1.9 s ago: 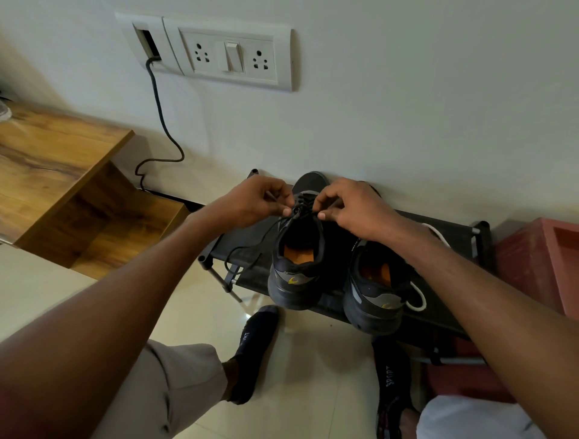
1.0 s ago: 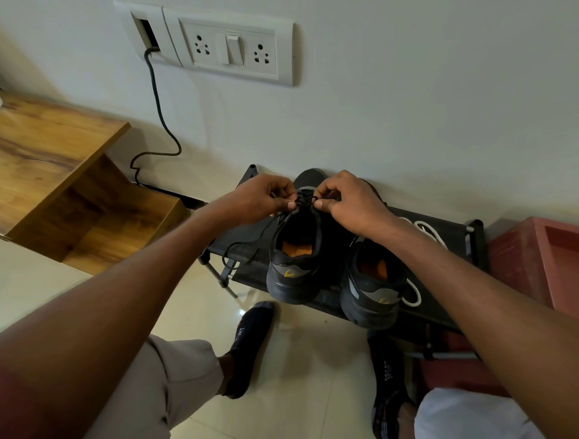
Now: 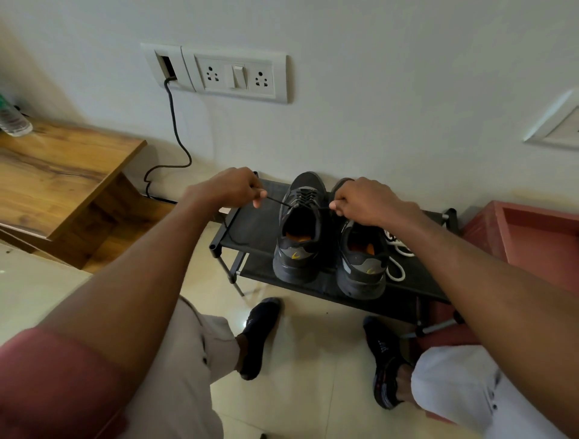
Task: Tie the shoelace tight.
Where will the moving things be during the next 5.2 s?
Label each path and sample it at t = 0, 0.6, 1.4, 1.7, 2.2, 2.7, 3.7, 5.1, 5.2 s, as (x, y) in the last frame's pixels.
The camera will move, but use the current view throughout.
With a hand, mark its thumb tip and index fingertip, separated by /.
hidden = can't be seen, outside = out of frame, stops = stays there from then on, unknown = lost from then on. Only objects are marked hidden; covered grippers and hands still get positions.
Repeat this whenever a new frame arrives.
black shoelace: (300, 203) (304, 201) (323, 161) (332, 105) (319, 105) (309, 151) (291, 192) (299, 167) (301, 163)
left hand: (264, 192)/(257, 206) (253, 197)/(246, 202) (297, 158)/(309, 150) (331, 124)/(343, 137) (317, 128)/(325, 147) (299, 136)/(311, 146) (300, 168)/(296, 193) (284, 155)/(283, 171) (286, 152)/(288, 168)
right hand: (335, 203)/(338, 211) (369, 204)/(376, 216) (337, 122)/(334, 134) outside/(348, 10) outside (335, 166)/(318, 195) (299, 198)/(287, 192) (305, 212)/(304, 210) (307, 209)/(304, 209)

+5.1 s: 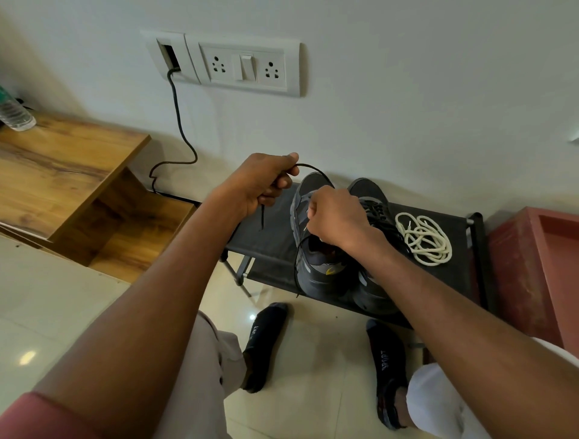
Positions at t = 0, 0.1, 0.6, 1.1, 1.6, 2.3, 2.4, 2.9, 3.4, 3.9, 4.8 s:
black shoelace: (312, 169) (314, 165) (343, 167) (324, 172) (330, 159) (330, 166) (330, 166) (323, 208) (325, 213) (318, 210) (326, 175)
left hand: (296, 155)/(295, 173) (298, 153)/(300, 171) (340, 173)/(335, 169) (321, 163)/(323, 170) (328, 152)/(333, 160) (327, 152)/(333, 163) (323, 153)/(329, 165) (310, 221)/(299, 220) (321, 230)/(309, 218) (300, 212)/(290, 213) (323, 163)/(328, 171)
right hand: (318, 218)/(316, 216) (320, 215)/(317, 215) (359, 146)/(342, 142) (341, 152)/(332, 156) (361, 142)/(358, 181) (338, 159)/(343, 156) (344, 164)/(344, 160) (352, 208)/(350, 197) (338, 215)/(341, 218) (348, 210)/(341, 208) (332, 173)/(324, 168)

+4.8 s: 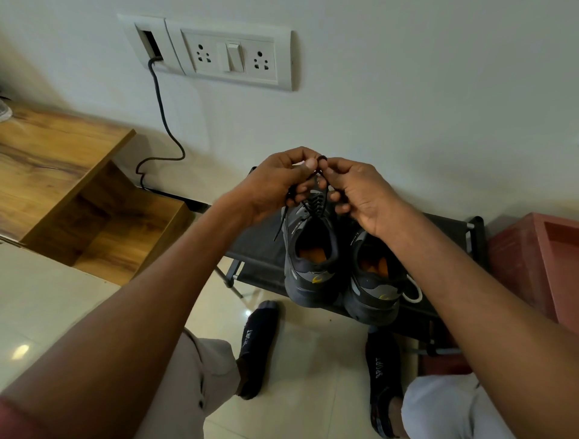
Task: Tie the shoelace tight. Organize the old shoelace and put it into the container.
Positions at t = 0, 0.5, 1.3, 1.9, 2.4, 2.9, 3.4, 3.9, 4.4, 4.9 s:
black and grey sneaker: (310, 250) (310, 250) (310, 250) (310, 250) (310, 250) (310, 250) (311, 246) (301, 259) (318, 219) (318, 219)
black shoelace: (318, 177) (322, 182) (306, 191) (312, 207) (311, 213) (311, 215) (310, 205) stops
white shoelace: (413, 290) (413, 290) (413, 290) (413, 290) (413, 290) (413, 290) (413, 290) (413, 290) (413, 290) (426, 244)
left hand: (316, 164)/(320, 173) (317, 176)/(310, 178) (304, 191)/(299, 189) (289, 201)/(283, 208) (269, 217)/(266, 219) (281, 218)/(271, 231) (292, 238)/(299, 219) (322, 209)/(316, 189) (418, 272)/(415, 255) (408, 248)/(406, 235)
right hand: (325, 175)/(316, 169) (329, 160)/(324, 176) (307, 196)/(320, 186) (360, 204)/(360, 210) (376, 211)/(380, 212) (377, 219)/(367, 199) (331, 230)/(326, 224) (355, 209)/(356, 207) (461, 263)/(446, 251) (418, 258)/(417, 238)

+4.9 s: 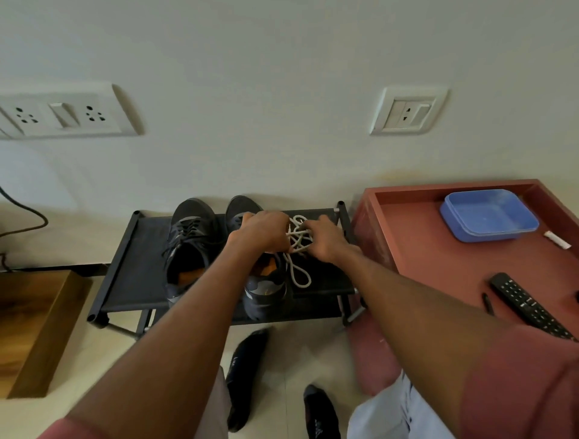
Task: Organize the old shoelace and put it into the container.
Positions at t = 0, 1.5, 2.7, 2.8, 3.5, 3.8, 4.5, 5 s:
white shoelace: (298, 235) (347, 203) (342, 192) (363, 167) (308, 177) (296, 160) (317, 171) (376, 162)
left hand: (288, 244)/(284, 233) (312, 155)/(314, 167) (306, 147)/(324, 178) (321, 152)/(335, 191) (300, 138)/(324, 173) (273, 119)/(299, 132) (304, 145)/(335, 160) (370, 162)/(397, 161)
right hand: (304, 249)/(300, 233) (346, 158)/(336, 145) (336, 153)/(330, 169) (348, 131)/(340, 151) (328, 155)/(327, 180) (319, 193)/(317, 218) (316, 169)/(317, 172) (377, 165)/(380, 158)

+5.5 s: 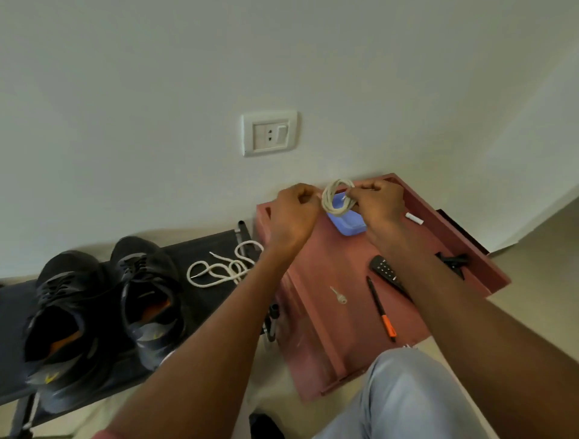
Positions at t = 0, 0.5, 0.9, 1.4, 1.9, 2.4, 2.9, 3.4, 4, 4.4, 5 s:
white shoelace: (338, 196) (346, 216) stops
white shoelace: (226, 267) (226, 267) (226, 267) (227, 270) (238, 259) (259, 246) (285, 265) (265, 221) (260, 195) (264, 197) (307, 207)
left hand: (318, 200)/(325, 199) (318, 220)/(316, 211) (236, 245)/(231, 246) (230, 247)/(223, 257) (230, 194)/(219, 222) (233, 163)/(235, 180) (254, 168)/(257, 194) (243, 161)/(268, 181) (254, 164)/(270, 209) (261, 163)/(285, 204) (299, 180)/(298, 207)
right hand: (350, 195)/(354, 193) (366, 207)/(363, 211) (269, 225)/(259, 223) (241, 248)/(237, 256) (240, 223)/(235, 222) (246, 215)/(242, 230) (271, 197)/(267, 214) (265, 222)/(265, 240) (282, 189)/(276, 206) (272, 210)/(271, 219) (312, 190)/(307, 187)

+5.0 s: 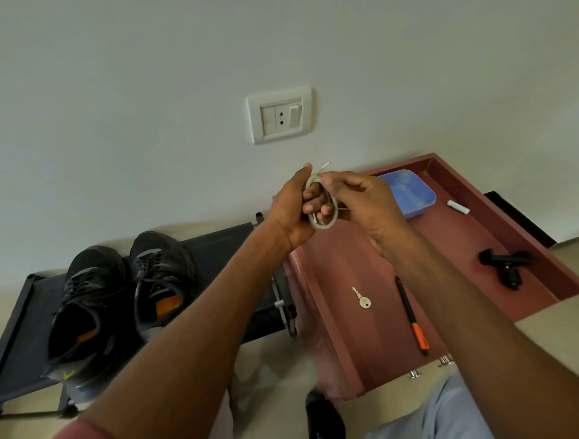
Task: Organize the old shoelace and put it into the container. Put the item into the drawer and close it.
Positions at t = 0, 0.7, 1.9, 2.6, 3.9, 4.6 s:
white shoelace: (321, 201) (359, 205) hidden (406, 211) stops
reddish-brown drawer: hidden hidden (494, 408) (455, 367) (502, 436) (502, 436)
black remote control: (448, 290) (448, 290) (448, 290) (448, 290) (451, 291) (451, 340)
left hand: (314, 168)/(310, 202) (353, 187)/(358, 200) (464, 237)/(469, 228) (440, 411)/(462, 356) (419, 377)/(414, 323) (390, 366)/(386, 323)
right hand: (327, 181)/(322, 177) (369, 193)/(371, 194) (536, 222)/(525, 216) (444, 398)/(438, 349) (487, 346)/(488, 324) (482, 386)/(476, 342)

